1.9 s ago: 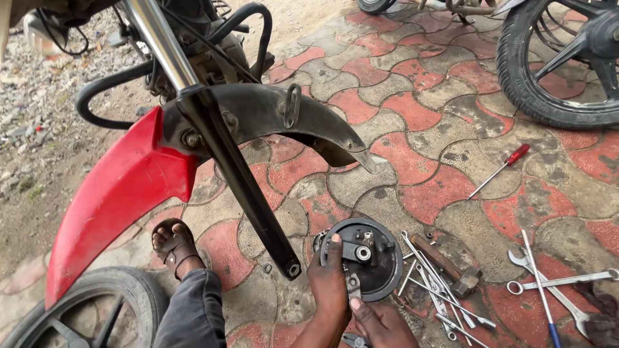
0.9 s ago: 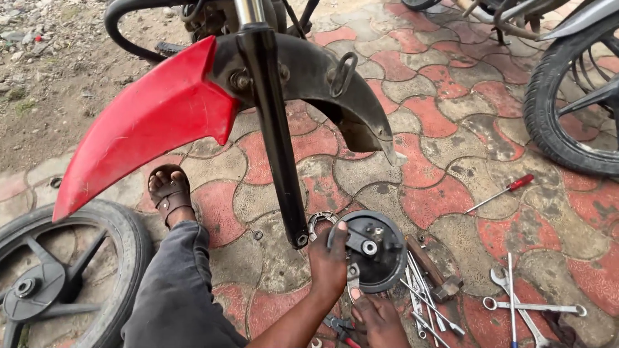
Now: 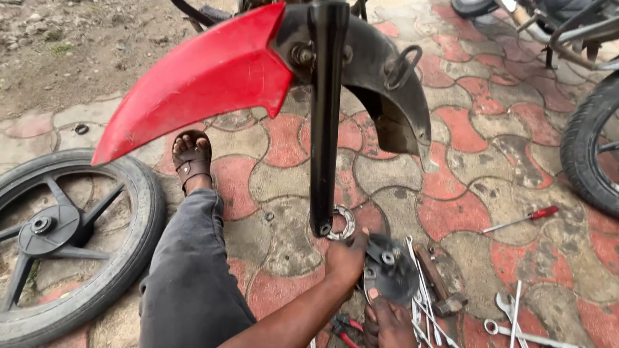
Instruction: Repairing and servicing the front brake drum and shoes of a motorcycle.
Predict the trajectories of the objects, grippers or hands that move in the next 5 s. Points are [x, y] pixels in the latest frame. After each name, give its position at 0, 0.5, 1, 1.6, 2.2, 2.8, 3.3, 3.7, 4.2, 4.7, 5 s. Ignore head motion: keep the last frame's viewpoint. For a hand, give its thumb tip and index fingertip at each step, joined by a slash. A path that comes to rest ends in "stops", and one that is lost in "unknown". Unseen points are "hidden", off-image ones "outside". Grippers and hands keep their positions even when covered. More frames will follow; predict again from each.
round black brake backing plate: [389, 268] [387, 257] [380, 254] [378, 257] [379, 243] [379, 239] [383, 236] [379, 238] [379, 240] [373, 243] [374, 240]
left hand: [365, 235]/[361, 248] [368, 223]/[360, 235] [371, 221]/[349, 231] [391, 250]/[358, 237] [387, 247]/[364, 225] [386, 246]/[364, 222] [393, 248]/[361, 214] [385, 248]/[343, 212] [387, 251]/[357, 217] [385, 249]/[355, 218] [383, 248]/[358, 223]
right hand: [372, 289]/[376, 317] [371, 290]/[377, 317] [382, 281]/[383, 310] [390, 272]/[387, 263] [400, 265]/[394, 259] [404, 265]/[395, 261] [407, 262]/[396, 262] [403, 262]/[395, 265] [404, 265]/[395, 264] [398, 262]/[389, 269] [405, 262]/[396, 263]

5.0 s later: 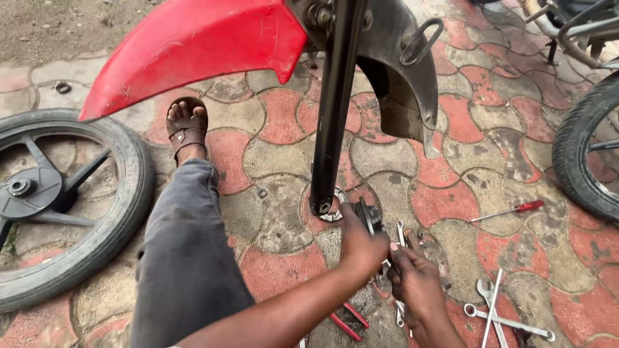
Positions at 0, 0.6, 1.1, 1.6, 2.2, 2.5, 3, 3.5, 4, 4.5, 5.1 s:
round black brake backing plate: [370, 226] [387, 233] [390, 236] [390, 240] [357, 219] [358, 236] [356, 230] [377, 248] [378, 251] [372, 244] [363, 245]
flat metal brake lever arm: hidden [401, 278] [413, 267] [412, 270] [386, 274] [379, 276] [362, 283] stops
left hand: [380, 235]/[356, 208] [387, 247]/[376, 205] [384, 216]/[377, 217] [383, 217]/[373, 221] [366, 223]/[344, 210] [366, 224]/[345, 213] [363, 216]/[339, 214] [381, 222]/[359, 219] [385, 217]/[365, 220] [378, 218]/[359, 216] [372, 223]/[349, 216]
right hand: [399, 251]/[390, 251] [401, 259]/[377, 276] [367, 269]/[385, 276] [368, 271]/[377, 281] [372, 289]/[375, 290] [371, 288]/[373, 281] [367, 281]/[375, 283] [377, 257]/[400, 228] [382, 255]/[392, 234] [391, 251]/[389, 244] [392, 274]/[389, 272]

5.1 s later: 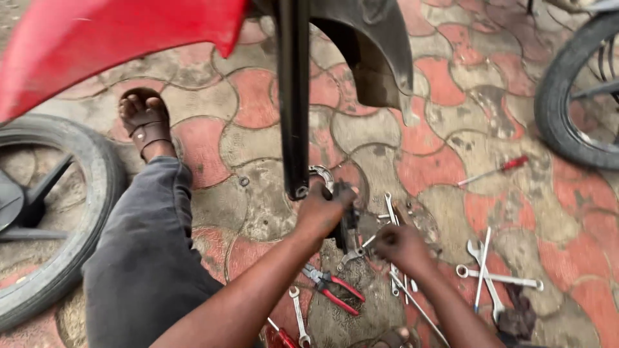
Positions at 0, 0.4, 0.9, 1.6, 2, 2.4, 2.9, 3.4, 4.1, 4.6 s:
round black brake backing plate: [346, 218] [350, 223] [350, 231] [353, 229] [352, 228] [350, 228] [340, 223] [356, 232] [374, 230] [388, 223]
short steel brake cam shaft: hidden hidden [331, 244] [334, 241] [335, 241] [333, 240] hidden hidden hidden [362, 186]
left hand: [352, 195]/[330, 191] [352, 187]/[332, 195] [358, 186]/[346, 209] [360, 188]/[341, 205] [358, 188]/[343, 206] [358, 189]/[342, 203] [347, 191]/[335, 199] [355, 197]/[355, 214] [372, 204]/[352, 205] [344, 175]/[345, 194]
right hand: [380, 242]/[377, 240] [370, 222]/[368, 217] [351, 242]/[352, 224] [356, 241]/[358, 234] [359, 238]/[358, 228] [366, 235]/[367, 230] [374, 257]/[375, 256] [353, 266]/[368, 191] [412, 218]/[369, 206] [449, 204]/[389, 192]

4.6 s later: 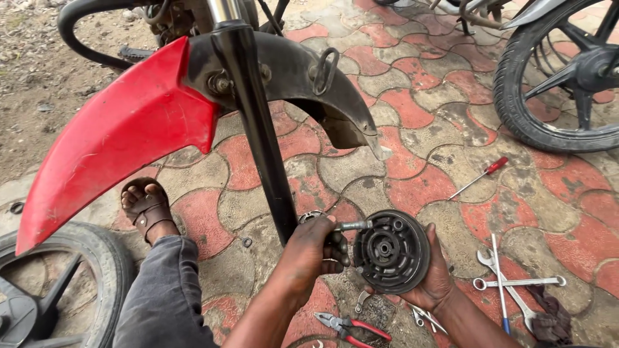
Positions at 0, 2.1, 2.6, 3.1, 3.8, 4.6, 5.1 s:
round black brake backing plate: [390, 251] hidden [323, 264] stops
short steel brake cam shaft: [350, 226] hidden hidden [333, 234] [304, 248] [388, 215] [378, 199]
dark cleaning rag: hidden outside outside outside [589, 201] [427, 238] [399, 249]
right hand: [435, 225]/[380, 224] outside outside outside outside [470, 202]/[455, 188] [415, 242]/[398, 217]

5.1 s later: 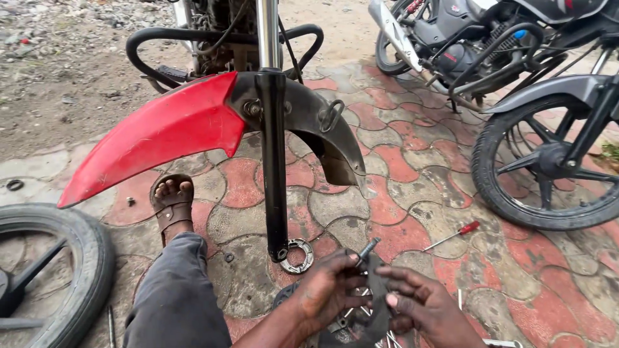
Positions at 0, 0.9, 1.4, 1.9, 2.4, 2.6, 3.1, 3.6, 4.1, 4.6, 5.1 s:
short steel brake cam shaft: [366, 252] [382, 274] [374, 257] [378, 269] [380, 264] [379, 265] [394, 276] [376, 273] [362, 271] hidden hidden
dark cleaning rag: [377, 302] [389, 302] [395, 309] [397, 280] [394, 285] [396, 297] [401, 271] [432, 272] [417, 278] [383, 300] [373, 296]
left hand: [355, 259]/[362, 263] [368, 276]/[372, 283] [369, 268]/[377, 272] [372, 276]/[377, 281] [371, 269]/[377, 276] [370, 272]/[375, 277] [382, 283]/[388, 286] outside [349, 267]/[352, 273] [358, 277]/[366, 287] [359, 276]/[360, 288]
right hand: [393, 298]/[380, 271] [406, 279]/[397, 277] [405, 280]/[406, 275] [422, 272]/[407, 265] [415, 272]/[404, 268] [408, 278]/[402, 278] [444, 263]/[431, 257] [445, 263]/[447, 250] [442, 288]/[430, 253] [378, 299]/[377, 279] [372, 302]/[377, 283]

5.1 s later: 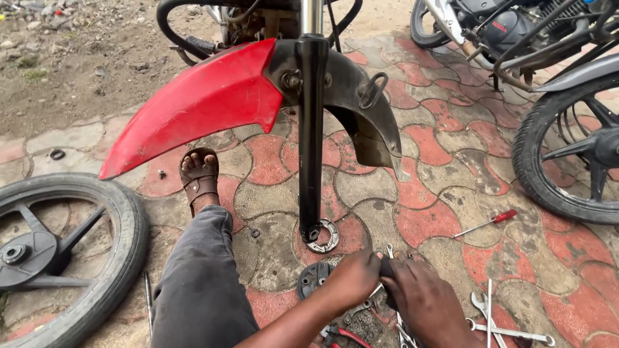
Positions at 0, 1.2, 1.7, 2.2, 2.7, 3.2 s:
dark cleaning rag: [390, 276] [381, 305] [399, 320] [405, 283] [399, 285] [403, 298]
left hand: [377, 256]/[377, 268] [379, 267]/[376, 287] [403, 288]/[389, 284] [374, 253]/[366, 270] [373, 261]/[374, 282] [378, 262]/[375, 280]
right hand: [389, 283]/[395, 264] [390, 296]/[394, 273] [398, 271]/[390, 283] [402, 278]/[407, 262] [388, 291]/[394, 271] [394, 287]/[394, 271]

